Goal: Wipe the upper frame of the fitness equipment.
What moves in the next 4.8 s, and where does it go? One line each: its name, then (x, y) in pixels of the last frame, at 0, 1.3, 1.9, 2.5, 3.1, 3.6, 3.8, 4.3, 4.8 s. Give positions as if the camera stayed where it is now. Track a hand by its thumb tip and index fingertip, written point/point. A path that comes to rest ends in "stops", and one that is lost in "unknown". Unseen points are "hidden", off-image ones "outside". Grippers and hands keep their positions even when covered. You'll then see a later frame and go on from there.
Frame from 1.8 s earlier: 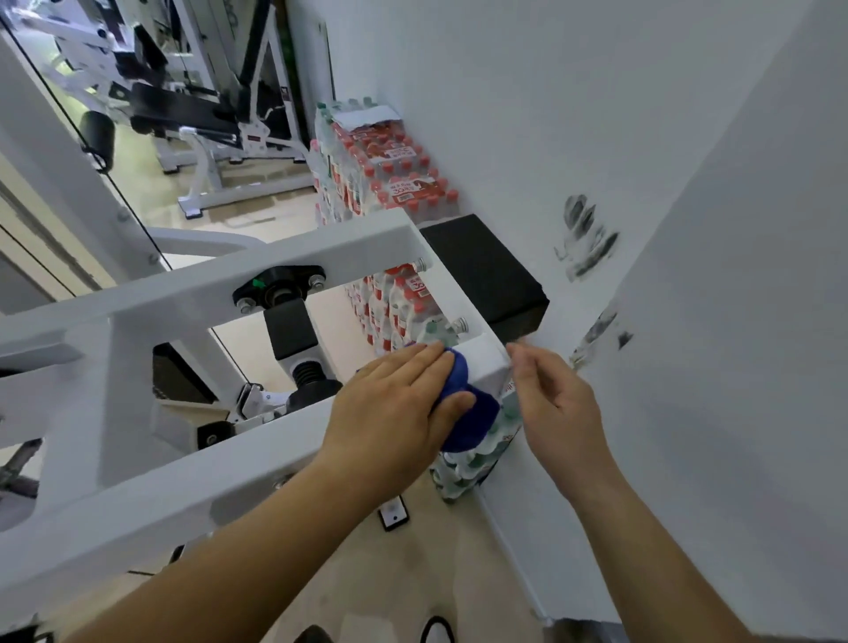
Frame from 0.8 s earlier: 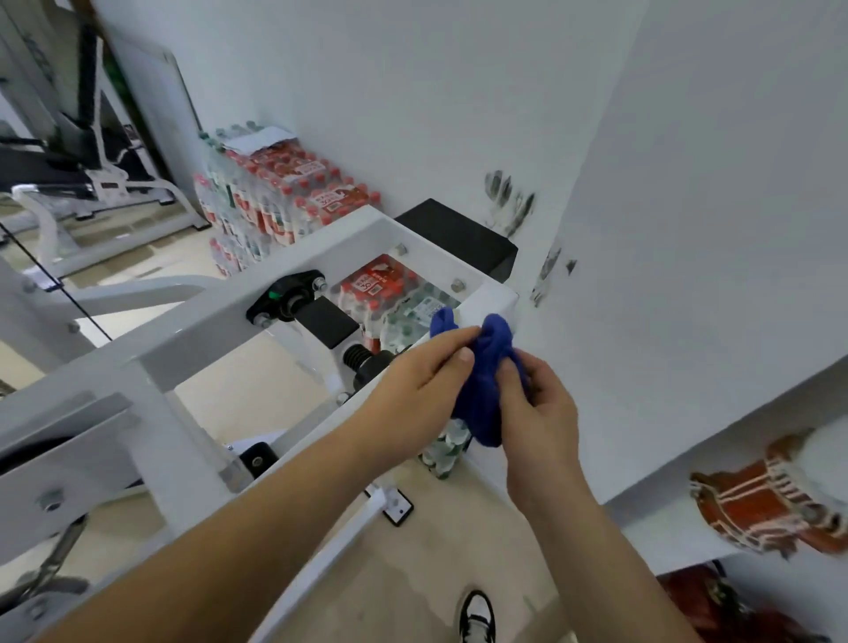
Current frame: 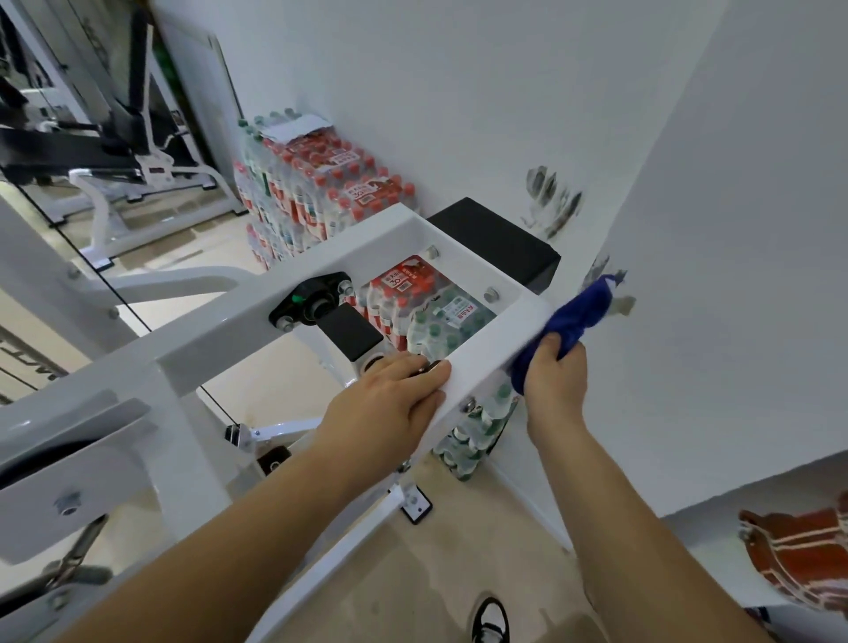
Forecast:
blue cleaning cloth: (564, 329) (530, 357) (471, 408) (465, 436) (512, 374) (500, 393) (469, 407) (410, 463) (399, 433)
left hand: (436, 390)/(445, 365) (436, 389)/(449, 363) (365, 413)/(385, 390) (378, 411)/(399, 385) (444, 387)/(451, 361) (372, 411)/(388, 386) (342, 438)/(359, 408) (250, 532)/(278, 494) (119, 594)/(155, 553)
right hand: (552, 336)/(545, 336) (532, 337)/(530, 326) (478, 400)/(469, 379) (467, 423)/(466, 411) (537, 351)/(550, 336) (523, 369)/(539, 344) (478, 395)/(502, 364) (413, 450)/(448, 416) (361, 467)/(405, 420)

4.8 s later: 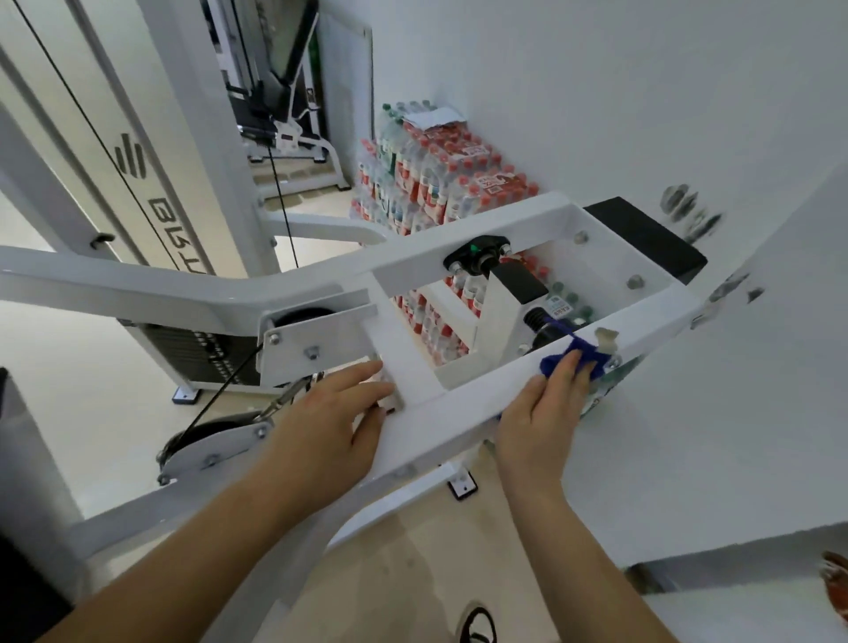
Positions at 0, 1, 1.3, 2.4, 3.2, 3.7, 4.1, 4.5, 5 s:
blue cleaning cloth: (576, 358) (350, 309) (317, 398) (343, 340) (345, 316) (313, 326) (352, 393) (409, 397) (357, 446)
left hand: (374, 411)/(392, 394) (269, 409)/(274, 367) (321, 414)/(306, 339) (329, 345)/(317, 332) (338, 325)/(330, 300) (286, 334)/(282, 309) (332, 382)/(339, 364) (455, 440)/(437, 372) (373, 507)/(358, 449)
right hand: (544, 375)/(576, 352) (345, 316)/(348, 272) (325, 326)/(308, 331) (379, 388)/(385, 378) (377, 388)/(382, 377) (374, 383)/(381, 378) (392, 365)/(382, 366) (492, 413)/(482, 393) (463, 435)/(476, 411)

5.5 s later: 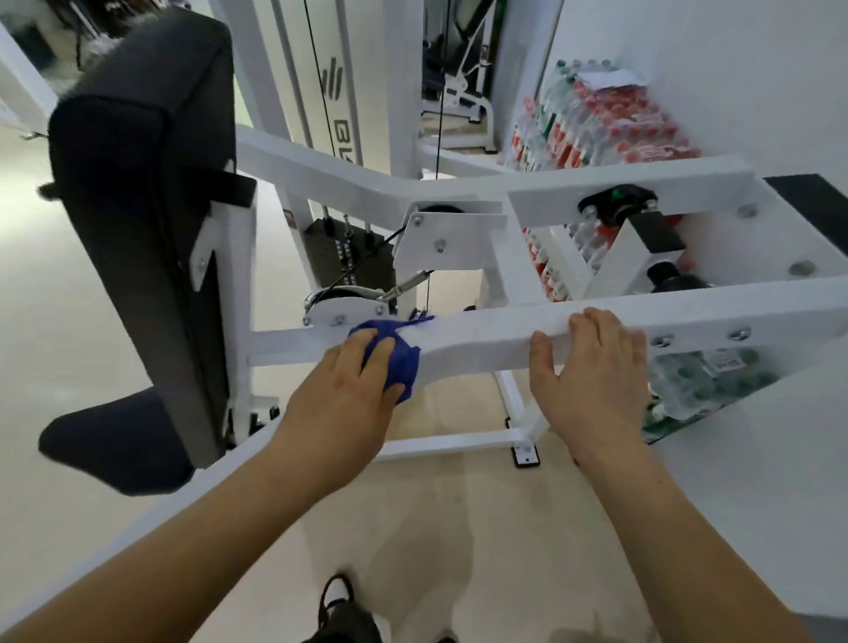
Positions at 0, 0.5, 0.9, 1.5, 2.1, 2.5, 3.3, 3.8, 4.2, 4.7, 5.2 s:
blue cleaning cloth: (388, 353) (384, 359) (407, 342) (366, 373) (192, 507) (90, 586) outside outside outside outside outside
left hand: (394, 383)/(384, 340) (389, 386)/(379, 332) (411, 370)/(402, 315) (370, 410)/(362, 345) (197, 545)/(178, 472) (77, 629)/(82, 536) outside outside outside outside outside
right hand: (550, 335)/(576, 323) (478, 375)/(474, 337) (463, 365)/(469, 339) (437, 379)/(472, 335) (323, 438)/(342, 400) (162, 553)/(191, 516) outside outside outside outside outside

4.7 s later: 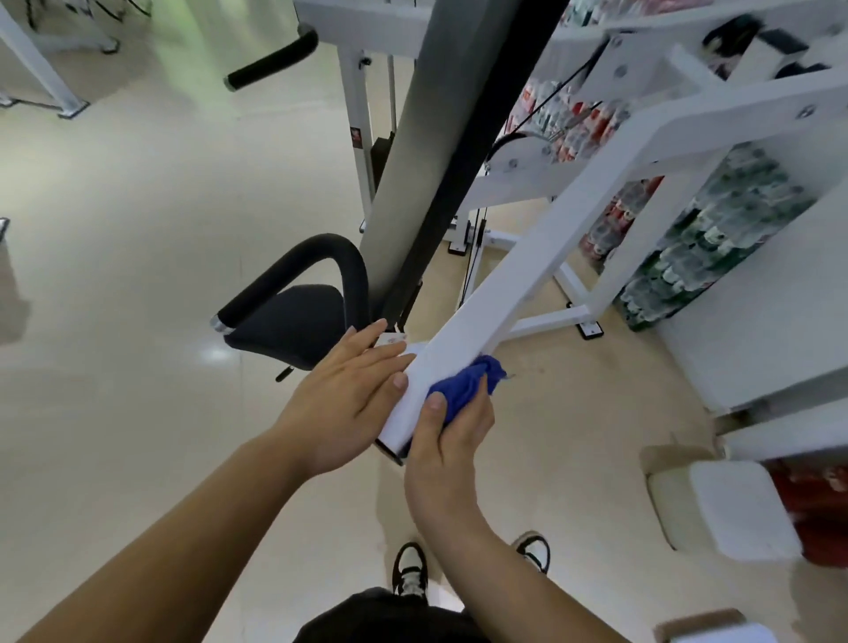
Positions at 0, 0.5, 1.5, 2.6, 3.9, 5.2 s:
blue cleaning cloth: (464, 386) (445, 415) (554, 270) (679, 138) (822, 99) (621, 48)
left hand: (402, 371)/(415, 348) (394, 370)/(413, 348) (505, 253)/(511, 220) (646, 113)/(653, 98) (728, 91)/(738, 75) (621, 70)/(622, 26)
right hand: (434, 391)/(478, 367) (424, 413)/(459, 393) (533, 266)/(553, 259) (661, 124)/(684, 136) (802, 82)/(823, 97) (643, 18)/(624, 34)

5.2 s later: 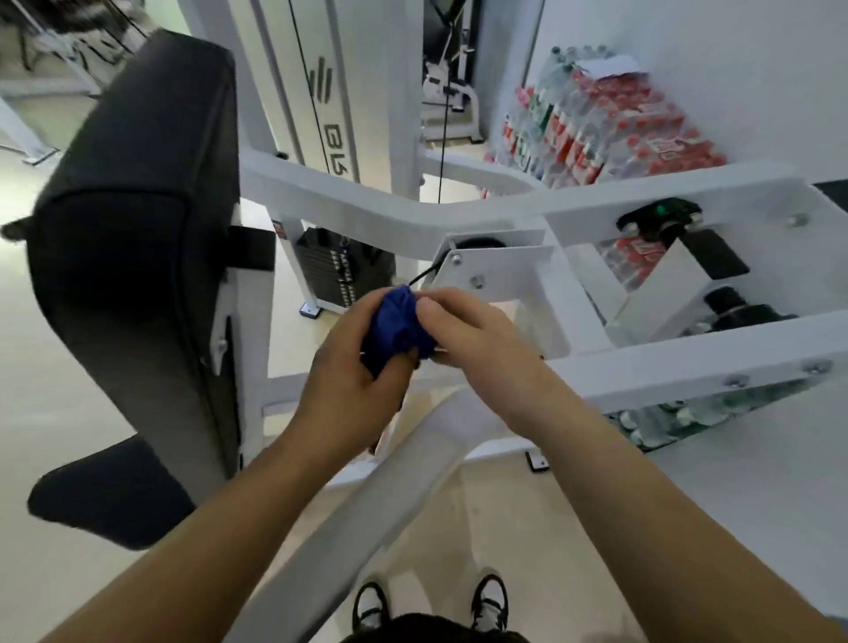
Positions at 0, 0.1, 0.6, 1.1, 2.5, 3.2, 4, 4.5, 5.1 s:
blue cleaning cloth: (399, 329) (365, 336) (449, 364) (462, 350) (392, 379) (323, 379) (315, 383) (379, 384) (480, 349)
left hand: (411, 349)/(407, 289) (378, 353)/(370, 304) (451, 381)/(448, 347) (474, 359)/(470, 346) (389, 398)/(398, 374) (335, 399)/(338, 376) (328, 405)/(327, 379) (384, 405)/(393, 381) (486, 362)/(492, 355)
right hand: (419, 302)/(403, 309) (438, 287)/(435, 291) (479, 301)/(476, 258) (499, 284)/(491, 255) (464, 291)/(486, 247) (438, 297)/(467, 246) (442, 295)/(468, 243) (452, 296)/(462, 244) (526, 281)/(504, 247)

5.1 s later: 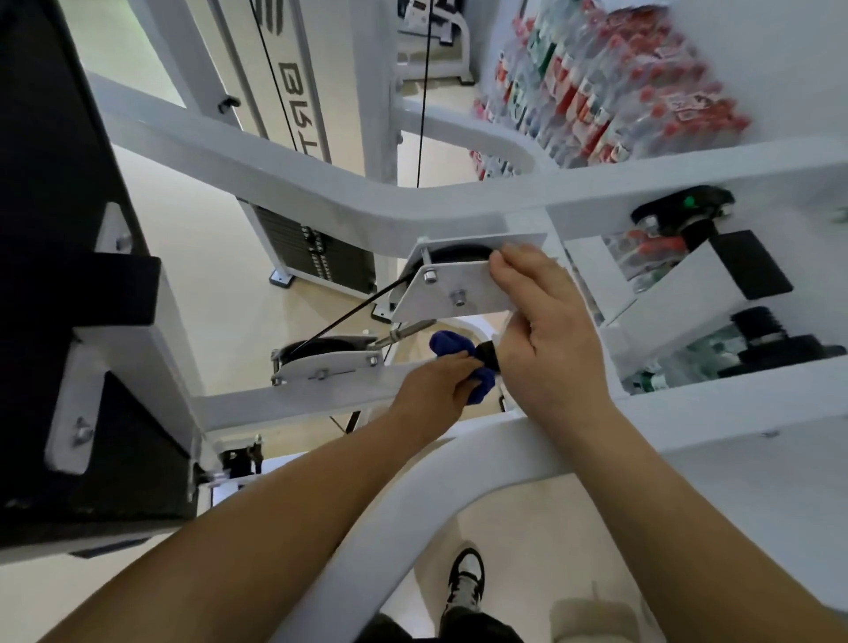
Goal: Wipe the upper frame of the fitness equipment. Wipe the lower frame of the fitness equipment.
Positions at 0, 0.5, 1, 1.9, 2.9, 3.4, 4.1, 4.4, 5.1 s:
blue cleaning cloth: (462, 362) (420, 370) (333, 404) (760, 581) (572, 416) (581, 405) (604, 373) (595, 387) (614, 431)
left hand: (469, 379)/(477, 368) (422, 393)/(431, 373) (331, 427)/(341, 423) (732, 563)/(792, 544) (566, 408)/(576, 412) (578, 390)/(594, 391) (602, 371)/(611, 352) (593, 388)/(597, 368) (621, 422)/(630, 414)
right hand: (523, 311)/(495, 259) (511, 311)/(493, 259) (488, 308)/(503, 262) (797, 525)/(759, 518) (625, 424)/(623, 409) (620, 390)/(631, 375) (626, 375)/(636, 375) (627, 375)/(635, 376) (622, 424)/(634, 406)

